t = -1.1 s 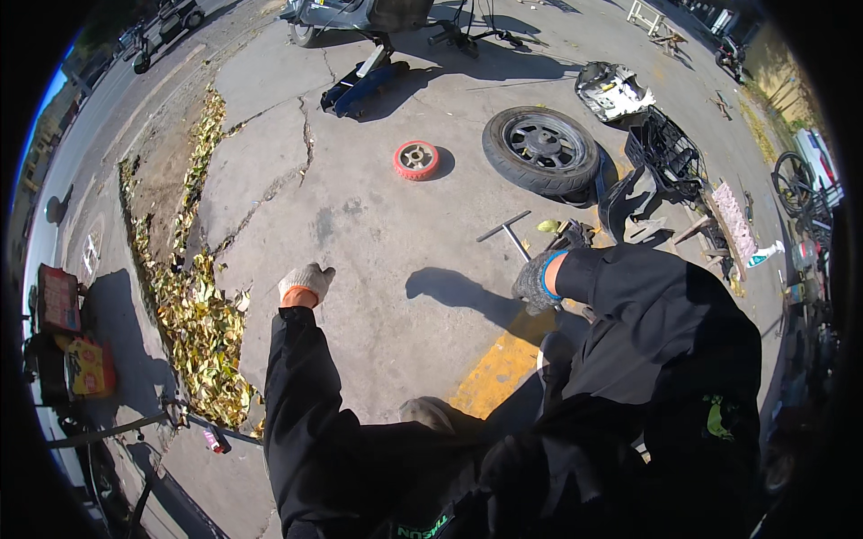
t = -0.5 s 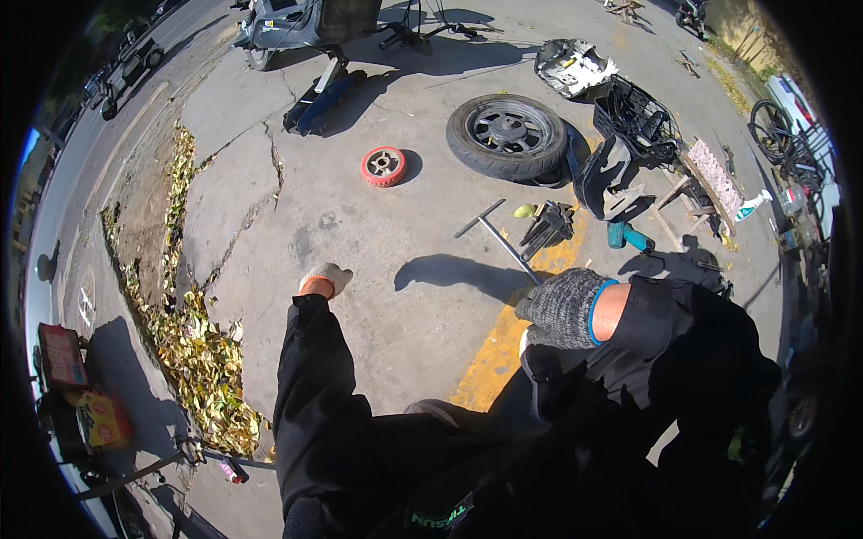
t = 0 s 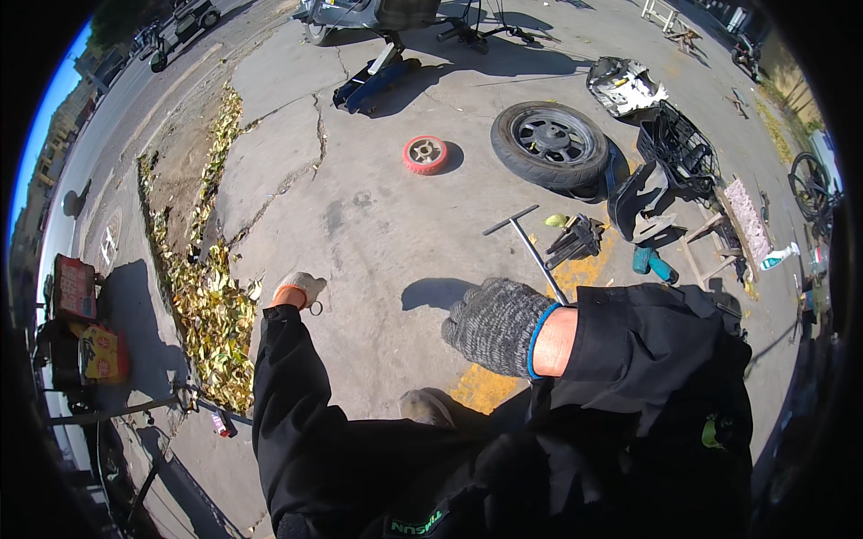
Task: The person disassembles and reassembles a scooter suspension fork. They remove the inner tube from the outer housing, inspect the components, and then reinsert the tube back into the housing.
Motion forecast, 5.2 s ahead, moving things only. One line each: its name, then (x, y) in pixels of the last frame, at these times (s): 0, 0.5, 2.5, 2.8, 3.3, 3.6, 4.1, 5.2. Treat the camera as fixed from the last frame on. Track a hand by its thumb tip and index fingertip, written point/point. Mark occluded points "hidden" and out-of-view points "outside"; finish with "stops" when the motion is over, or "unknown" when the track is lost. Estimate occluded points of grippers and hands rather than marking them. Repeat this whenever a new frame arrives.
white work glove with orange cuff: (301, 287) (347, 238) (480, 166) (500, 182) (502, 177) (478, 169) (472, 186) (506, 146)
left hand: (325, 279)/(312, 292) (373, 224)/(362, 237) (464, 101)/(532, 107) (510, 121)/(550, 124) (514, 126)/(550, 127) (532, 166)/(537, 132) (500, 190)/(509, 165) (502, 149)/(512, 157)
right hand: (473, 337)/(466, 330) (565, 166)/(460, 195) (541, 125)/(531, 121) (550, 121)/(543, 115) (549, 99)/(540, 108) (522, 107)/(502, 118) (480, 144)/(473, 138) (542, 100)/(546, 100)

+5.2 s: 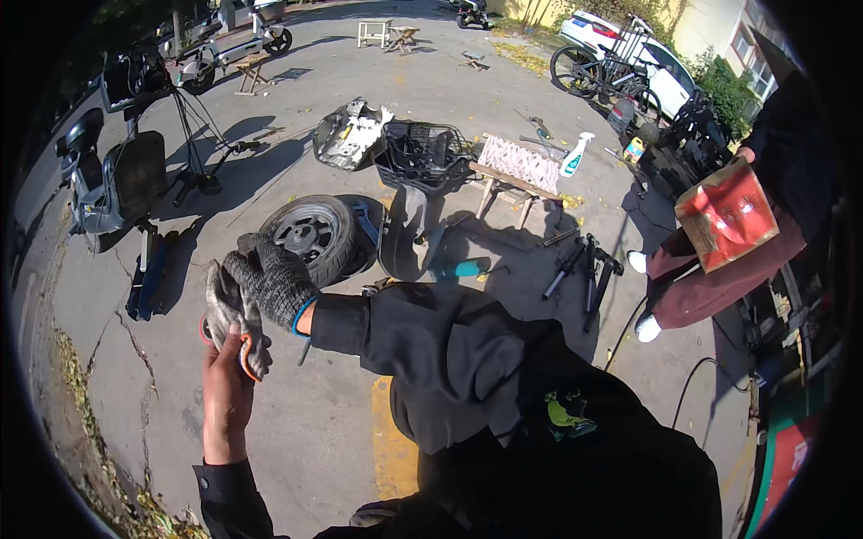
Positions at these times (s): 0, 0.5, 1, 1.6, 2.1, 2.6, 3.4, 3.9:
white work glove with orange cuff: (235, 318) (175, 312) (164, 319) (147, 325) (138, 327) (147, 322) (160, 331) (155, 333)
left hand: (232, 326)/(246, 321) (174, 324)/(191, 303) (154, 327)/(174, 331) (152, 319)/(162, 321) (154, 337)/(162, 327) (159, 342)/(166, 329) (174, 339)/(181, 325) (179, 340)/(185, 332)
right hand: (235, 259)/(245, 248) (209, 283)/(201, 276) (217, 260)/(175, 274) (209, 302)/(173, 306) (175, 341)/(160, 321) (174, 369)/(156, 335) (192, 332)/(180, 340) (191, 323)/(186, 336)

